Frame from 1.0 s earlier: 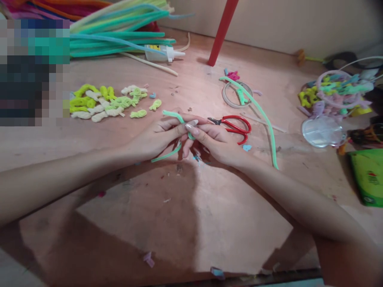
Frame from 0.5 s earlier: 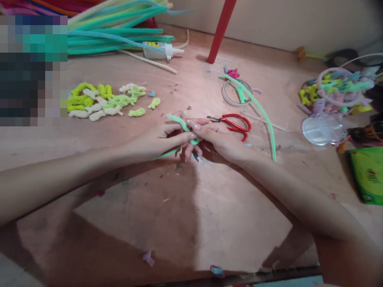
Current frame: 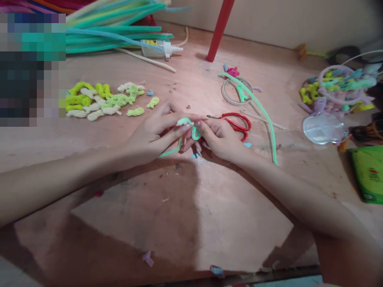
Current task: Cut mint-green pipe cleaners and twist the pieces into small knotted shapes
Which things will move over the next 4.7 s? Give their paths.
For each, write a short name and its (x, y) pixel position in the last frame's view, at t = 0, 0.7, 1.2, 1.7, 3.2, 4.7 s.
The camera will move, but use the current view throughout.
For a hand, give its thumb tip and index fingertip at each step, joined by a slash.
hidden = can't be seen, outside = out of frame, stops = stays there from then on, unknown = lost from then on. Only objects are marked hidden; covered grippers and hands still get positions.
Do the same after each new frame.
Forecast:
mint-green pipe cleaner piece: (194, 132) (187, 136) (188, 134) (186, 133) (187, 133) (189, 132)
left hand: (194, 127)/(200, 128) (192, 111)/(181, 124) (186, 131)/(190, 128) (186, 125)/(183, 125) (181, 119)/(181, 121) (204, 142)/(190, 151)
right hand: (187, 117)/(190, 145) (183, 130)/(193, 149) (183, 129)/(192, 145) (188, 131)/(188, 143) (184, 123)/(198, 143) (186, 122)/(200, 144)

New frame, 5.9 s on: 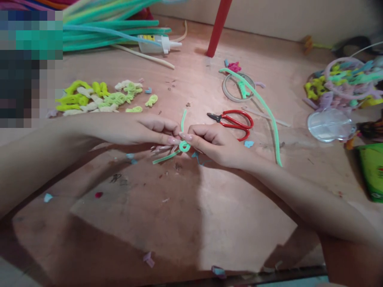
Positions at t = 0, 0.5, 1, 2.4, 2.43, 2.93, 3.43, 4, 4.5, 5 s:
mint-green pipe cleaner piece: (184, 145) (183, 140) hidden (185, 124) (186, 124) (186, 127) (191, 134) (189, 133) (187, 130) (192, 138)
right hand: (173, 135)/(196, 151) (174, 128)/(198, 146) (177, 119)/(195, 144) (180, 120)/(195, 139) (180, 120)/(195, 140) (183, 114)/(195, 139) (183, 135)/(182, 130) (187, 121)/(194, 118) (188, 125)/(189, 126) (187, 144)/(196, 148)

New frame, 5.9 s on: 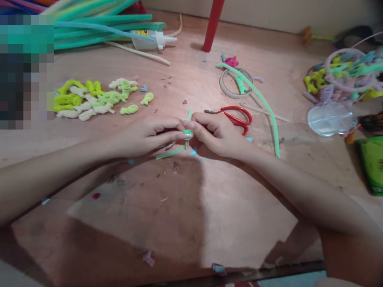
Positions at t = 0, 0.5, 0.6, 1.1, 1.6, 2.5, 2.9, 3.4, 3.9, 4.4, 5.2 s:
mint-green pipe cleaner piece: (188, 133) (186, 131) (187, 131) (186, 128) (187, 128) (187, 121) (186, 123) (184, 127) (183, 127) (182, 127) (187, 128)
left hand: (188, 136)/(180, 146) (186, 128)/(176, 137) (185, 129)/(175, 137) (182, 125)/(175, 136) (184, 130)/(182, 135) (178, 130)/(175, 136) (186, 120)/(175, 131) (186, 125)/(173, 136) (191, 130)/(178, 135) (195, 136)/(183, 144) (195, 144)/(181, 143)
right hand: (179, 125)/(199, 139) (180, 124)/(196, 141) (179, 127)/(197, 141) (177, 121)/(196, 138) (178, 118)/(200, 138) (180, 118)/(191, 142) (179, 124)/(192, 140) (175, 129)/(190, 141) (176, 132)/(192, 146) (173, 133)/(190, 146) (176, 115)/(191, 141)

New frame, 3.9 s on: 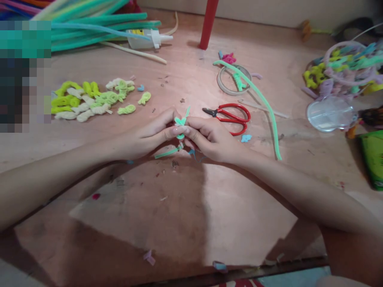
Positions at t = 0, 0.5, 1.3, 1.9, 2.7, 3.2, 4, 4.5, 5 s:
mint-green pipe cleaner piece: (180, 126) (179, 126) (185, 127) (182, 125) (180, 139) (183, 138) (202, 127) hidden hidden
mint-green pipe cleaner piece: (178, 150) (178, 150) (178, 150) (178, 150) (178, 150) (178, 150) (178, 150) (176, 114) (180, 129)
left hand: (188, 129)/(176, 134) (193, 134)/(181, 143) (193, 142)/(180, 142) (184, 137)/(170, 147) (199, 140)/(186, 148) (197, 146)/(182, 154) (174, 140)/(160, 132) (177, 111)/(170, 103) (179, 106)/(176, 116)
right hand: (173, 131)/(190, 145) (170, 132)/(189, 145) (172, 113)/(189, 140) (175, 110)/(192, 135) (179, 133)/(196, 142) (176, 132)/(195, 143) (206, 135)/(205, 109) (189, 137)/(174, 128) (187, 150)/(186, 153)

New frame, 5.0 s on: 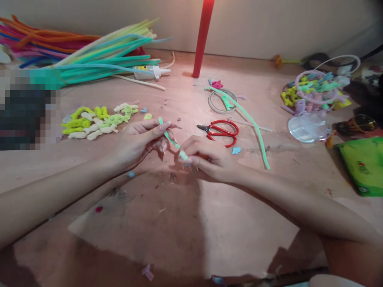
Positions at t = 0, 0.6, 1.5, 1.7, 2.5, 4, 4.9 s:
mint-green pipe cleaner piece: (176, 146) (180, 156) (186, 138) (186, 154) (177, 144) (182, 148) (175, 143)
left hand: (175, 127)/(173, 134) (175, 134)/(178, 138) (169, 127)/(172, 130) (184, 147)/(184, 151) (175, 125)/(175, 125) unknown
right hand: (182, 164)/(183, 166) (183, 132)/(187, 142) (184, 128)/(183, 130) (178, 136)/(179, 149) (181, 136)/(181, 142) (179, 138)/(181, 153) (176, 143)/(177, 144)

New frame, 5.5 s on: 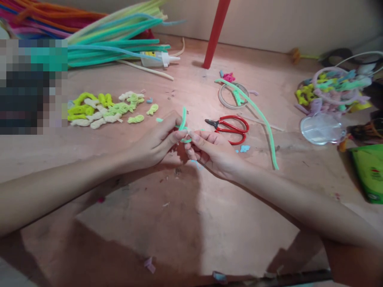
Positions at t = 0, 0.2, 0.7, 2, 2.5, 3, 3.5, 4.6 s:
mint-green pipe cleaner piece: (185, 138) (185, 143) (185, 147) (184, 139) (185, 136) (187, 133) (188, 134) (198, 133)
left hand: (188, 132)/(180, 138) (186, 140)/(181, 143) (196, 142)/(178, 151) (194, 122)/(177, 144) (193, 124)/(177, 142) (188, 120)/(182, 136) (191, 114)/(183, 132) (200, 129)/(182, 121)
right hand: (189, 134)/(187, 144) (186, 135)/(186, 147) (184, 141)/(185, 152) (183, 132)/(185, 139) (184, 135)/(191, 141) (179, 136)/(186, 149) (182, 135)/(181, 147) (196, 115)/(197, 129)

